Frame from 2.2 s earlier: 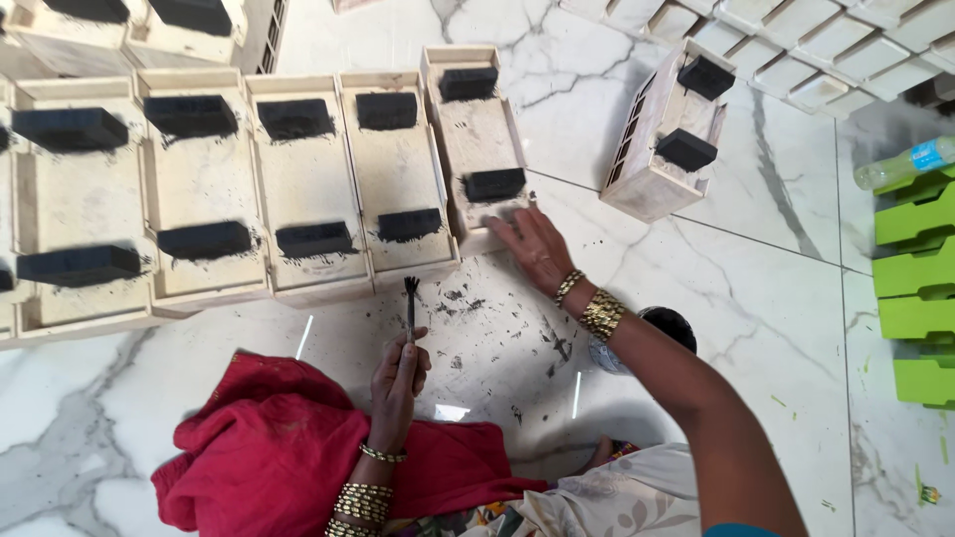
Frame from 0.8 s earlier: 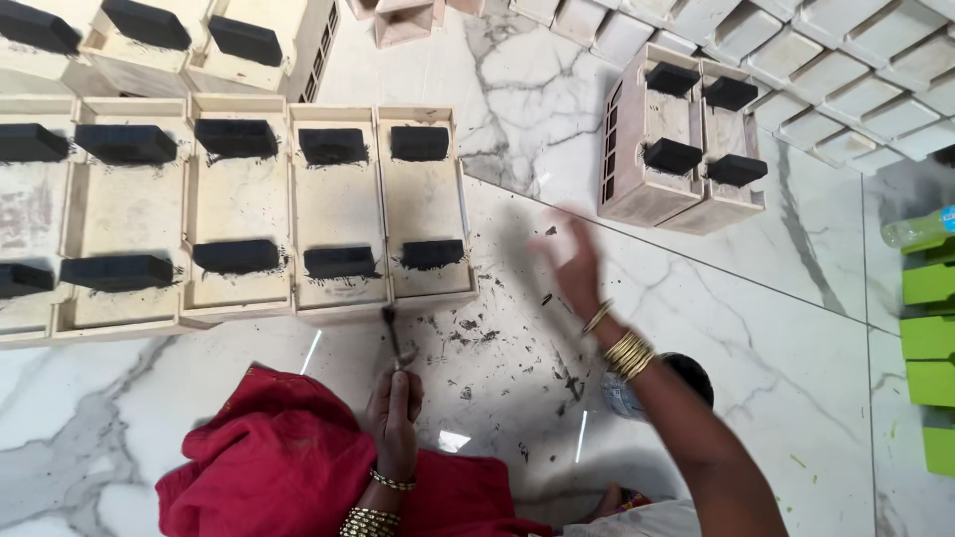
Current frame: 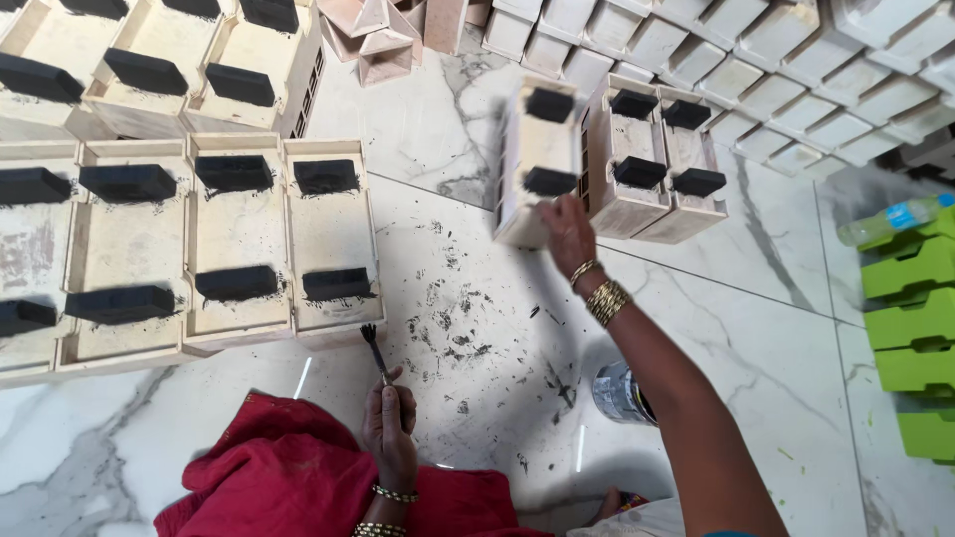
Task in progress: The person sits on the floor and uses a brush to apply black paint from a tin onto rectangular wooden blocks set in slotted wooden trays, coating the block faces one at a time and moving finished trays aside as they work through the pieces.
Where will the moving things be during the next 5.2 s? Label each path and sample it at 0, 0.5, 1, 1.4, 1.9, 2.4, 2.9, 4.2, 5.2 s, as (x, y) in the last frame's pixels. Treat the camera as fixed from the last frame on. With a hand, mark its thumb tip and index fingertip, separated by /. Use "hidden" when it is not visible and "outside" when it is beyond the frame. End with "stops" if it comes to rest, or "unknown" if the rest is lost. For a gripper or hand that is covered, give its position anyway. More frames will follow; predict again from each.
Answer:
paint brush: (378, 358) (377, 358) (353, 356) (380, 356) (403, 416) (450, 417) (543, 413) (496, 407) (563, 407)
wooden tray with two black blocks: (543, 154) (589, 138) stops
wooden tray with two black blocks: (331, 234) (331, 234) (343, 236) (449, 303) (456, 346) (453, 347) (458, 326) (477, 350) (474, 358)
left hand: (386, 390)/(397, 369) (386, 389)/(396, 369) (367, 390)/(373, 366) (390, 394)/(401, 371) (400, 430)/(420, 408) (431, 427)/(461, 409) (439, 407)/(390, 378) (416, 403)/(389, 363) (421, 400)/(394, 365)
right hand: (557, 222)/(538, 213) (532, 208)/(528, 175) (383, 327)/(390, 311) (470, 404)/(476, 393) (481, 482)/(461, 470) (483, 478)/(463, 472) (567, 419)/(579, 411) (511, 409)/(516, 409) (585, 414)/(589, 414)

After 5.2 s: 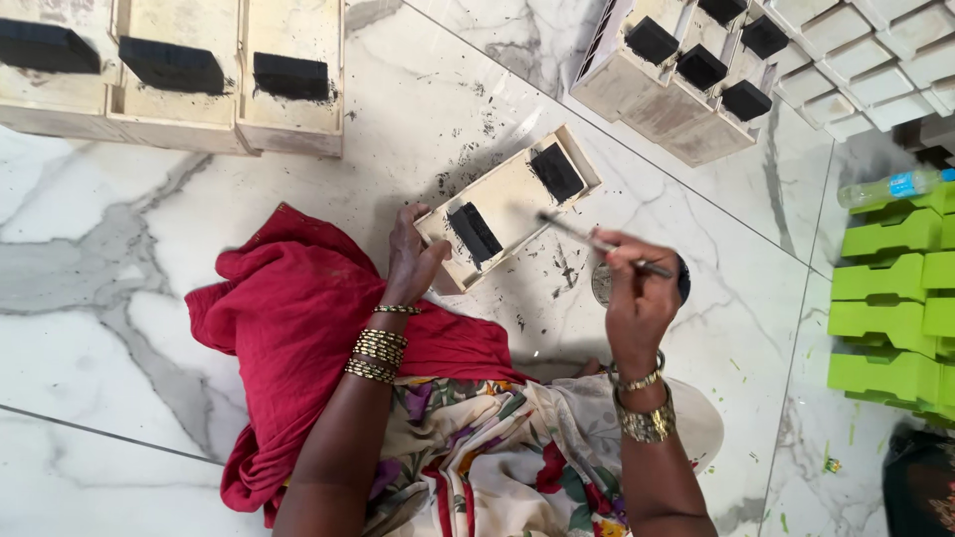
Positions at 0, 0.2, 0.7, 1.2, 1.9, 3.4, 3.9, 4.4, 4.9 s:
paint brush: (600, 245) (617, 193) (605, 164) (604, 206) (665, 247) (631, 223) (641, 235) (632, 240) (612, 239)
wooden tray with two black blocks: (510, 206) (510, 207) (512, 206) (513, 204) (520, 207) outside outside stops
wooden tray with two black blocks: (293, 42) (293, 42) (293, 42) (293, 42) (293, 42) (293, 42) (293, 42) (302, 42) outside
left hand: (444, 245)/(423, 208) (443, 245)/(423, 209) (436, 235)/(422, 207) (434, 219)/(425, 209) (477, 280)/(410, 210) (611, 34)/outside (398, 139)/(372, 141) (316, 127)/(275, 153) (479, 6)/(402, 32)
right hand: (618, 254)/(624, 253) (621, 195)/(630, 194) (618, 172)/(622, 171) (604, 208)/(605, 204) (677, 263)/(683, 263) (652, 242)/(654, 240) (663, 254)/(668, 250) (652, 254)/(656, 253) (633, 253)/(637, 250)

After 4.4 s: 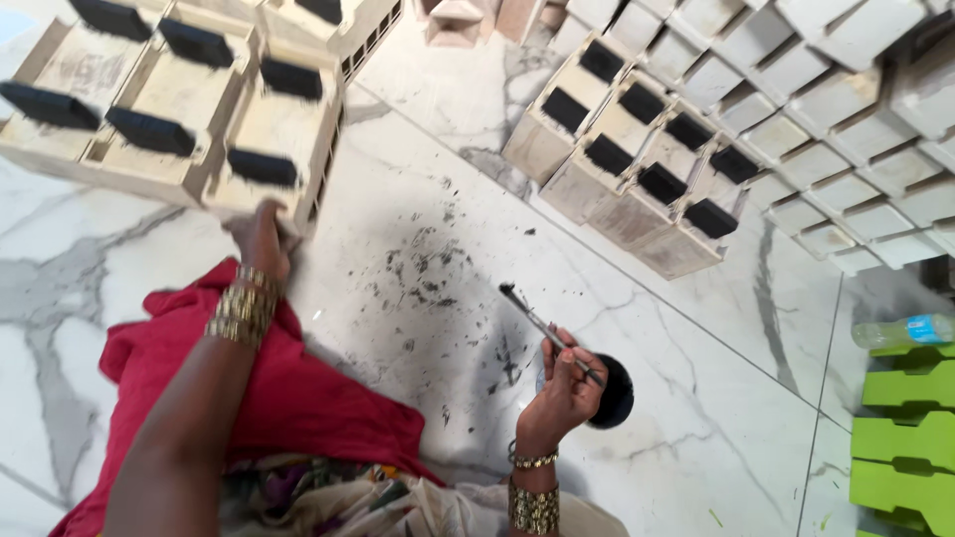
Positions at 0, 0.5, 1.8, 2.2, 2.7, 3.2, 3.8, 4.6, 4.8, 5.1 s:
paint brush: (551, 334) (538, 333) (536, 329) (592, 351) (498, 356) (416, 347) (425, 319) (412, 325) (421, 312) (425, 297)
wooden tray with two black blocks: (276, 127) (453, 71) (518, 48) (518, 48) hidden hidden hidden hidden hidden hidden
wooden tray with two black blocks: (176, 92) (176, 92) (181, 96) (352, 209) (460, 324) (461, 321) (455, 322) (452, 317) stops
left hand: (270, 194)/(239, 214) (442, 114)/(382, 131) (177, 151)/(176, 162) (295, 256)/(291, 249) (373, 291)/(376, 285) (368, 283)/(383, 292) (371, 272)/(391, 280) (369, 269)/(385, 273) stops
right hand: (571, 353)/(576, 352) (557, 350)/(563, 348) (556, 343)/(563, 340) (611, 373)/(620, 373) (520, 375)/(532, 373) (424, 350)/(424, 346) (439, 336)/(443, 335) (423, 340)/(427, 335) (432, 315)/(435, 312) (437, 299)/(443, 296)

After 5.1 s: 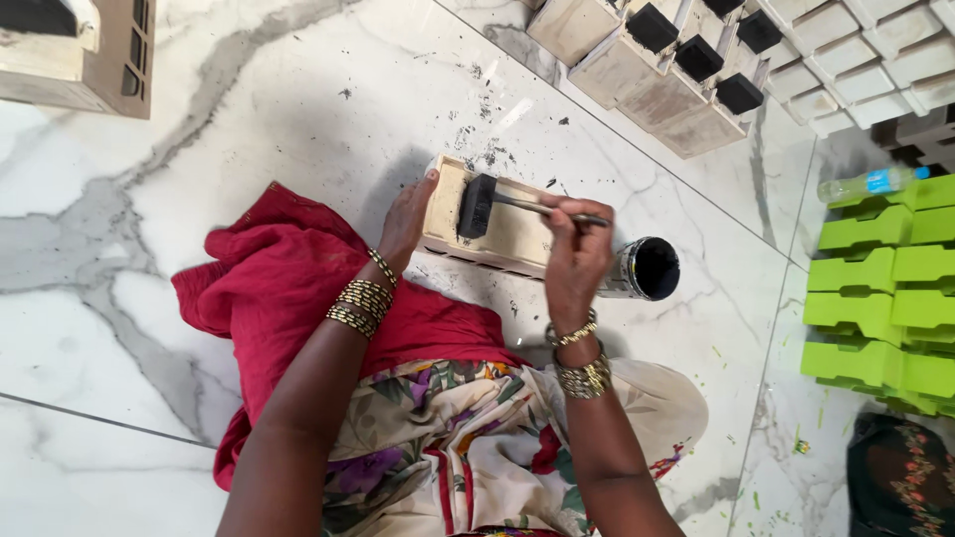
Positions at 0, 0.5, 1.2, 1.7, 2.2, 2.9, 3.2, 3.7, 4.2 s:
paint brush: (546, 210) (553, 189) (548, 228) (542, 245) (554, 256) (640, 238) (638, 252) (647, 251) (659, 253)
right hand: (559, 211)/(567, 208) (568, 195)/(577, 191) (564, 229)/(569, 228) (548, 247)/(553, 247) (556, 257)/(562, 257) (642, 240)/(655, 239) (651, 254)/(661, 251) (656, 249)/(667, 247) (664, 257)/(675, 256)

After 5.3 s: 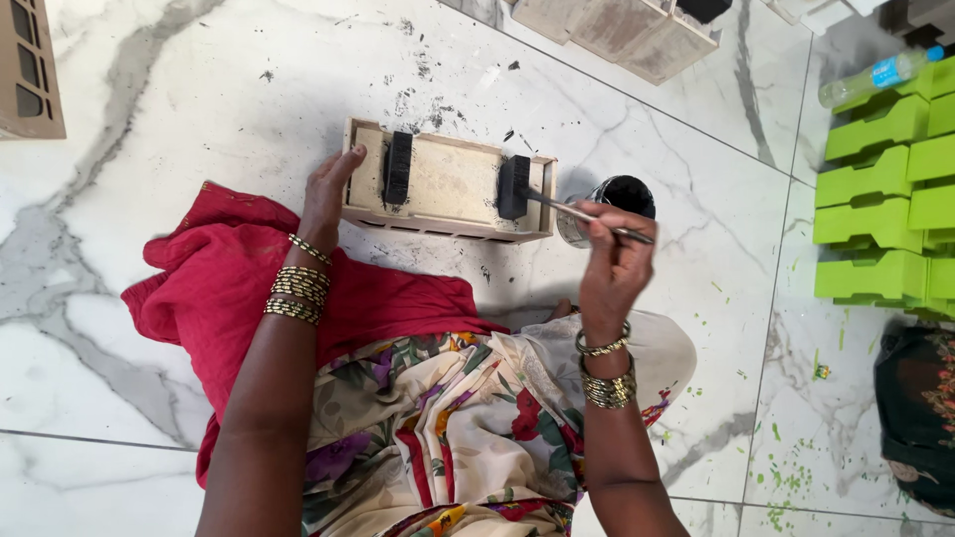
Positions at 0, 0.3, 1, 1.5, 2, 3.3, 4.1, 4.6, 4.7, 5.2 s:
paint brush: (588, 218) (594, 225) (582, 202) (587, 229) (576, 206) (645, 211) (622, 198) (653, 210) stops
wooden tray with two black blocks: (451, 180) (451, 181) (450, 180) (452, 181) (451, 180) (515, 119) (531, 116) (531, 116) (531, 116) (522, 128)
wooden tray with two black blocks: (27, 64) (27, 64) (27, 64) (27, 64) (27, 64) (27, 64) outside outside outside (346, 12)
left hand: (360, 150)/(356, 153) (359, 151)/(358, 154) (360, 151)/(362, 155) (359, 150)/(361, 151) (358, 151)/(359, 153) (449, 158)/(427, 152) outside/(5, 102) (286, 72)/(269, 67) (299, 56)/(243, 76) (466, 165)/(465, 159)
right hand: (597, 222)/(606, 220) (599, 227)/(606, 226) (593, 208)/(601, 206) (595, 230)/(603, 228) (582, 209)/(589, 208) (668, 221)/(677, 220) (645, 205)/(655, 206) (677, 223)/(687, 226) (680, 223)/(690, 226) (672, 226)/(682, 226)

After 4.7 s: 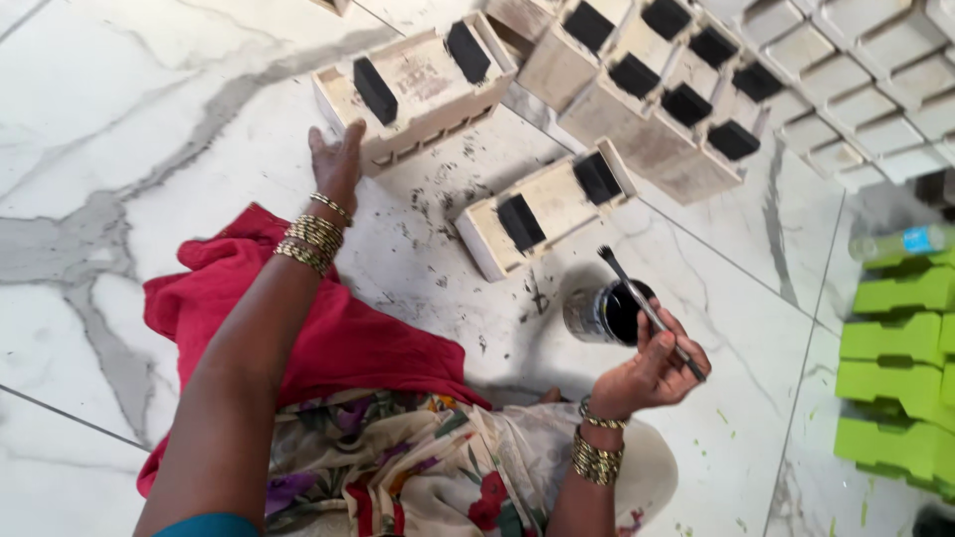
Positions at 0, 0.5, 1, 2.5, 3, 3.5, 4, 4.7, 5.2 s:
paint brush: (651, 313) (646, 316) (513, 269) (459, 278) (578, 251) (582, 266) (500, 279) (493, 275) (563, 338)
wooden tray with two black blocks: (552, 206) (540, 214) (468, 248) stops
wooden tray with two black blocks: (421, 82) (394, 97) stops
left hand: (363, 119)/(314, 126) (484, 237)/(486, 232) (377, 209)/(388, 227) (383, 207)/(384, 225) (378, 209)/(390, 232) (375, 207)/(390, 225) (379, 208)/(394, 231) stops
right hand: (674, 333)/(684, 338) (666, 335)/(676, 336) (531, 281)/(543, 277) (470, 278)/(474, 275) (591, 258)/(600, 256) (598, 277)/(604, 275) (497, 312)/(479, 295) (489, 335)/(465, 313) (571, 352)/(578, 347)

